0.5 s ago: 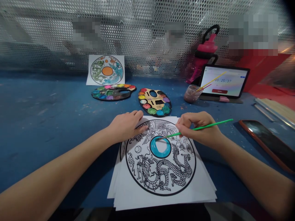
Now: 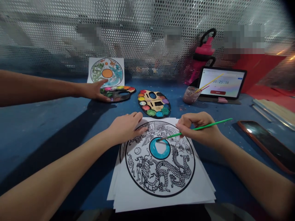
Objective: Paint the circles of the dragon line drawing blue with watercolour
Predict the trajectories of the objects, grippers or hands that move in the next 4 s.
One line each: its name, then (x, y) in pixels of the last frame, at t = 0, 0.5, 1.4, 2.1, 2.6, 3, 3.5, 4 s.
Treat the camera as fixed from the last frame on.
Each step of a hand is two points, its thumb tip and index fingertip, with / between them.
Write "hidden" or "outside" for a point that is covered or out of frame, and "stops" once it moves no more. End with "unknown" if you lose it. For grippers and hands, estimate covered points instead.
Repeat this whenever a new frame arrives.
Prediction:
green paintbrush: (195, 130) (196, 131) (200, 130) (205, 129) (206, 126) (200, 130) (221, 127) (162, 186)
left hand: (146, 128)/(139, 123) (147, 128)/(139, 123) (147, 128)/(139, 123) (147, 128)/(139, 123) (146, 128)/(139, 123) (146, 128)/(139, 123) (145, 125)/(139, 122) (123, 118)/(124, 116)
right hand: (176, 128)/(191, 135) (178, 128)/(194, 135) (180, 128)/(198, 135) (184, 127)/(203, 133) (184, 124)/(202, 133) (181, 127)/(198, 135) (200, 118)/(189, 133) outside/(169, 208)

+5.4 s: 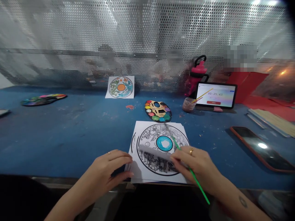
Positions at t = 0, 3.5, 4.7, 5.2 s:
green paintbrush: (187, 164) (291, 174) (192, 183) (240, 171)
dragon drawing with blue centre: (165, 150) (230, 143) (176, 151) (175, 150)
left hand: (133, 173)/(135, 163) (177, 186)/(173, 171) unknown
right hand: (176, 159)/(174, 163) (255, 163)/(258, 168) (183, 187)/(184, 184) (222, 163)/(215, 163)

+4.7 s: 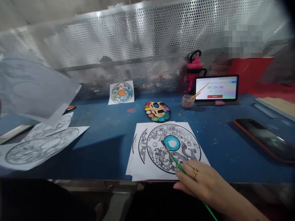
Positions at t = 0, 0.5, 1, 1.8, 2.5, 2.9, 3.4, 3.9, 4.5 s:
green paintbrush: (188, 179) (238, 165) (237, 140) (206, 106) (193, 121) (191, 125) stops
right hand: (179, 183)/(181, 180) (219, 158)/(212, 158) (227, 126)/(219, 128) (199, 96)/(201, 106) (179, 120)/(193, 124) (180, 124)/(193, 127) stops

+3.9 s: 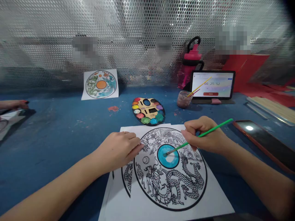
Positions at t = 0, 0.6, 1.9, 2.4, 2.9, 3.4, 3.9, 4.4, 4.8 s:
green paintbrush: (198, 138) (200, 137) (202, 137) (207, 121) (180, 119) (181, 118) (207, 124) (202, 132) (202, 131)
right hand: (182, 134)/(201, 141) (184, 134)/(205, 140) (185, 136)/(206, 139) (190, 115)/(205, 126) (167, 118)/(176, 122) (168, 116)/(176, 122) (188, 126)/(205, 126) (185, 133)/(203, 134) (185, 133)/(204, 133)

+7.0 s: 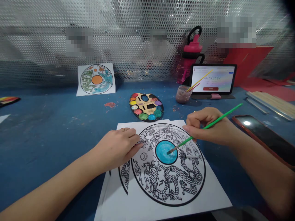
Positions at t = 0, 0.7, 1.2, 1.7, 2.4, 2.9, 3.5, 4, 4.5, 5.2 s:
green paintbrush: (205, 128) (199, 132) (209, 126) (206, 127) (206, 129) (205, 124) (206, 125) (207, 125) (206, 126) (201, 125)
right hand: (183, 130)/(204, 131) (182, 135)/(201, 133) (188, 129)/(208, 129) (187, 129)/(208, 130) (186, 131)/(208, 131) (183, 127)/(203, 129) (188, 126)/(206, 128) (189, 127)/(208, 128) (189, 128)/(209, 129) (181, 127)/(200, 130)

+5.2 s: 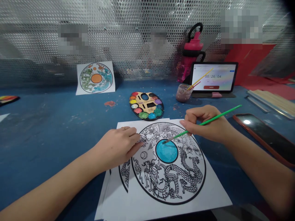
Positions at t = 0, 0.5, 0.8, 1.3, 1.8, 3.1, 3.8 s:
green paintbrush: (202, 124) (219, 104) (219, 102) (209, 105) (179, 111) (214, 102) (221, 100)
left hand: (141, 143)/(137, 143) (142, 143)/(136, 143) (140, 141)/(136, 142) (140, 144)/(136, 144) (141, 143)/(136, 143) (156, 176)/(146, 164) (173, 212)/(177, 206)
right hand: (182, 126)/(201, 129) (206, 93)/(221, 106) (211, 86)/(211, 101) (192, 96)/(196, 108) (165, 110)/(174, 114) (201, 90)/(198, 102) (208, 86)/(204, 99)

